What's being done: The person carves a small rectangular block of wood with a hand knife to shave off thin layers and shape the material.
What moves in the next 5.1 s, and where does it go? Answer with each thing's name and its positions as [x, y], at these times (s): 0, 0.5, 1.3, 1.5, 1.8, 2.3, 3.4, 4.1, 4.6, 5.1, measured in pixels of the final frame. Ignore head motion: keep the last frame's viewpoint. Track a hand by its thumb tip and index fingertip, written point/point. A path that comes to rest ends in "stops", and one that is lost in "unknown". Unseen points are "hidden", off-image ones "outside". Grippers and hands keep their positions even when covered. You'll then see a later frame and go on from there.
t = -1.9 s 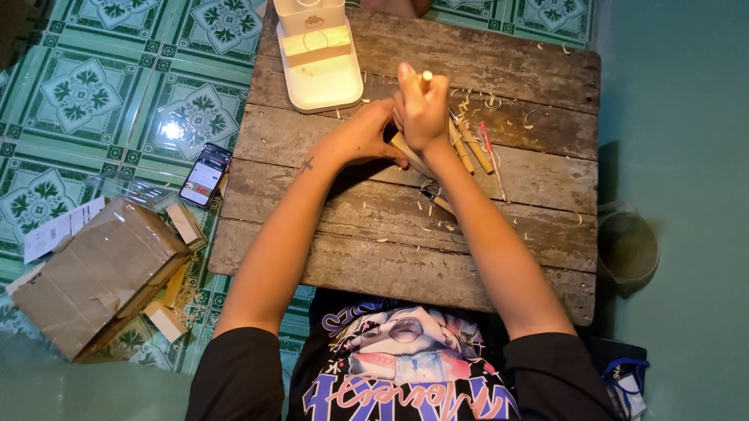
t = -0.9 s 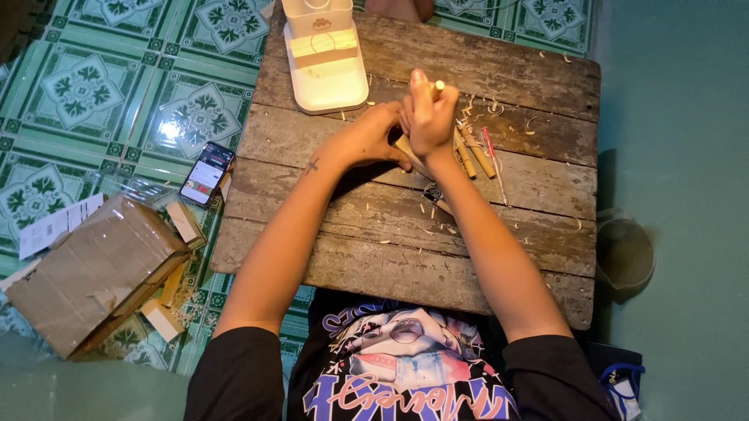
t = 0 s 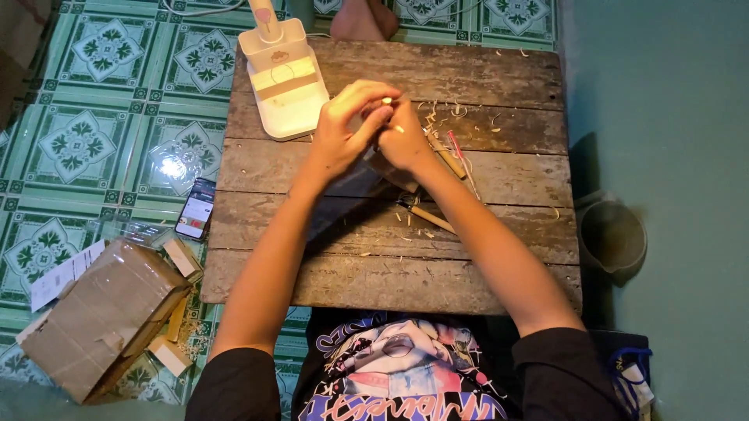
small rectangular wood block: [392, 173] [383, 158] [376, 174] [380, 169] [385, 164] [385, 164] [392, 173] stops
wooden-handled carving knife: [383, 119] [370, 127] [358, 135] [366, 138] [377, 145] [398, 161] [444, 178] [469, 184] [436, 153] [432, 152]
left hand: [391, 109]/[400, 92] [379, 98]/[381, 90] [347, 89]/[345, 91] [363, 101]/[356, 97] [385, 118]/[372, 107] [418, 174]/[409, 132] [388, 190]/[389, 163] stops
right hand: [371, 117]/[362, 122] [386, 175]/[385, 143] [392, 188]/[375, 163] [392, 175]/[379, 155] [408, 165]/[397, 149] [394, 166]/[388, 152] [443, 154]/[451, 192] [491, 164]/[491, 201] [425, 119]/[439, 161] [421, 118]/[438, 158]

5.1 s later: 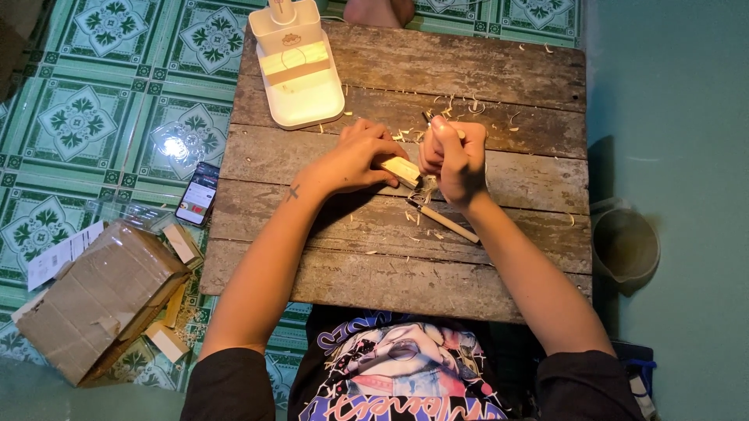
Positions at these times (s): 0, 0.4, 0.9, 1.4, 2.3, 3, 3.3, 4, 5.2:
wooden-handled carving knife: [445, 154] [433, 153] [404, 141] [402, 141] [437, 166] [424, 159] [448, 185] [429, 161] [462, 202]
right hand: [435, 118]/[451, 161] [421, 115]/[433, 162] [386, 110]/[401, 153] [383, 114]/[394, 153] [430, 130]/[437, 177] [408, 123]/[413, 163] [452, 158]/[446, 198] [417, 126]/[416, 172] [473, 189]/[451, 200]

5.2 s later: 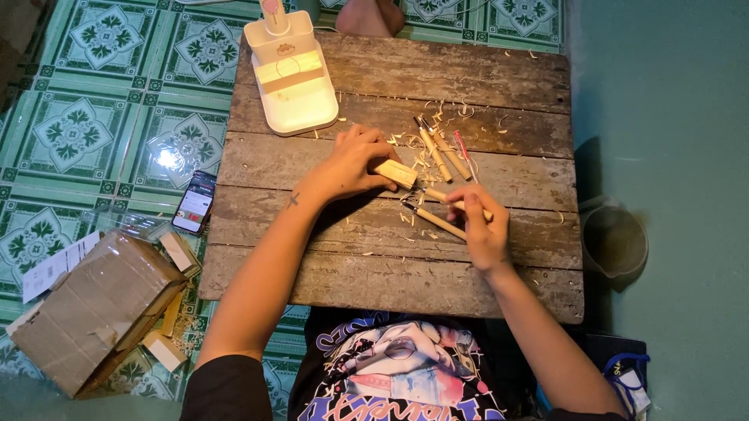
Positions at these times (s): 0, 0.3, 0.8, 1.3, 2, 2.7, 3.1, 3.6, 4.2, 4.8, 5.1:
small rectangular wood block: [396, 173] [402, 163] [400, 152] [383, 134] [372, 137] [382, 140] [383, 140] [381, 140] [384, 144] [383, 142] [377, 137]
wooden-handled carving knife: [455, 202] [473, 190] [476, 163] [477, 126] [417, 157] [415, 161] [418, 162] [423, 167] [426, 164] [429, 165] [439, 155]
left hand: [393, 189]/[390, 162] [399, 174]/[398, 151] [397, 164]/[403, 140] [404, 151]/[385, 119] [392, 134]/[378, 109] [404, 148]/[402, 107] [405, 151]/[404, 115] [401, 153]/[402, 127] [402, 155]/[404, 128] [402, 152]/[402, 126] [399, 146]/[397, 122]
right hand: [465, 190]/[444, 201] [494, 175]/[465, 179] [507, 146]/[484, 159] [505, 121]/[483, 117] [420, 167]/[410, 145] [421, 168]/[408, 146] [424, 170]/[409, 149] [429, 171]/[412, 155] [433, 171]/[417, 152] [428, 171]/[418, 149] [437, 161]/[428, 141]

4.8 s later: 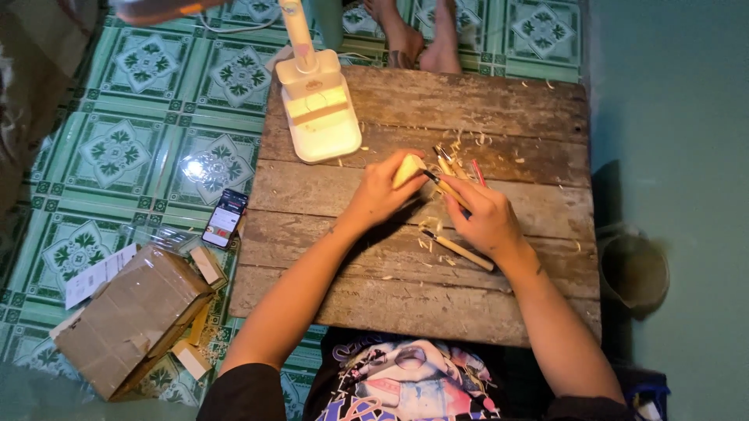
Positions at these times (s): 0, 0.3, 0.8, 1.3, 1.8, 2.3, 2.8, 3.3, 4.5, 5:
small rectangular wood block: [407, 171] [402, 166] [404, 171] [402, 164] [396, 157] [397, 162] [400, 167] [399, 174] [400, 171] [407, 179]
left hand: [426, 181]/[426, 156] [423, 174]/[421, 152] [424, 174]/[415, 171] [422, 168]/[406, 172] [416, 157]/[398, 170] [415, 159]/[404, 170] [405, 157]/[413, 158] [396, 149]/[413, 152] [379, 142]/[397, 138] [397, 149]/[412, 146]

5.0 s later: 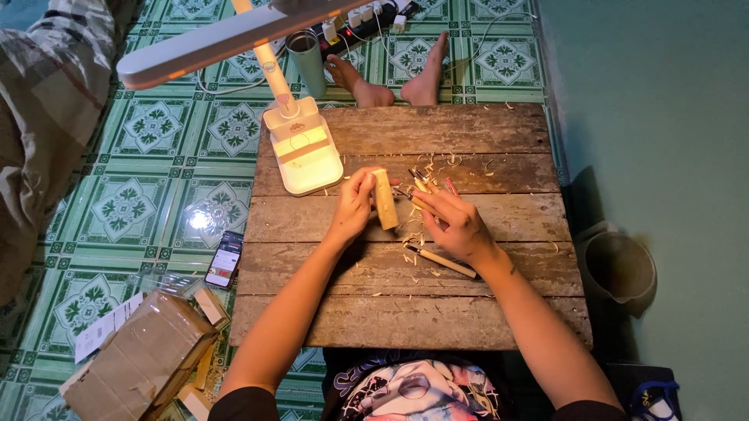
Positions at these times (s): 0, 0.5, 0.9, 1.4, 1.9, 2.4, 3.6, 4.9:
wooden-handled carving knife: [424, 205] [423, 208] [422, 209] [423, 212] [424, 225] [417, 232] [415, 240] [415, 238]
left hand: [371, 172]/[387, 168] [376, 178]/[377, 168] [375, 179]/[378, 178] [378, 182]/[385, 181] [390, 222]/[387, 171] [402, 244]/[387, 175] stops
right hand: [422, 212]/[409, 195] [422, 212]/[407, 196] [421, 213]/[406, 198] [420, 218]/[404, 201] [423, 227]/[409, 208] [419, 236]/[411, 212] [421, 260]/[412, 223] [417, 252]/[412, 222]

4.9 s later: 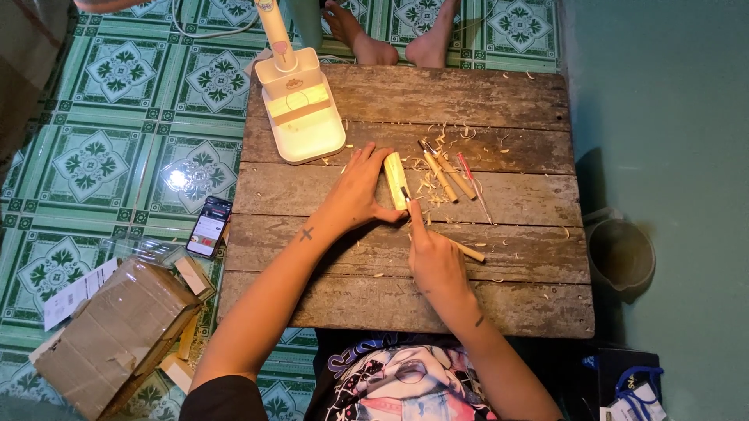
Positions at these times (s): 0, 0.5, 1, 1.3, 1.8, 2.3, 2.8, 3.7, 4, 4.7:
wooden-handled carving knife: [418, 219] [427, 218] [451, 156] [433, 153] [426, 148] [423, 151] [429, 149] [417, 125] [417, 130] [428, 177]
right hand: [419, 234]/[415, 201] [431, 224]/[427, 197] [440, 142]/[433, 146] [420, 116]/[438, 156] [419, 100]/[434, 155] [418, 114]/[430, 157] [431, 105]/[444, 147] [411, 92]/[402, 113] [419, 95]/[413, 122] [414, 158]/[426, 194]

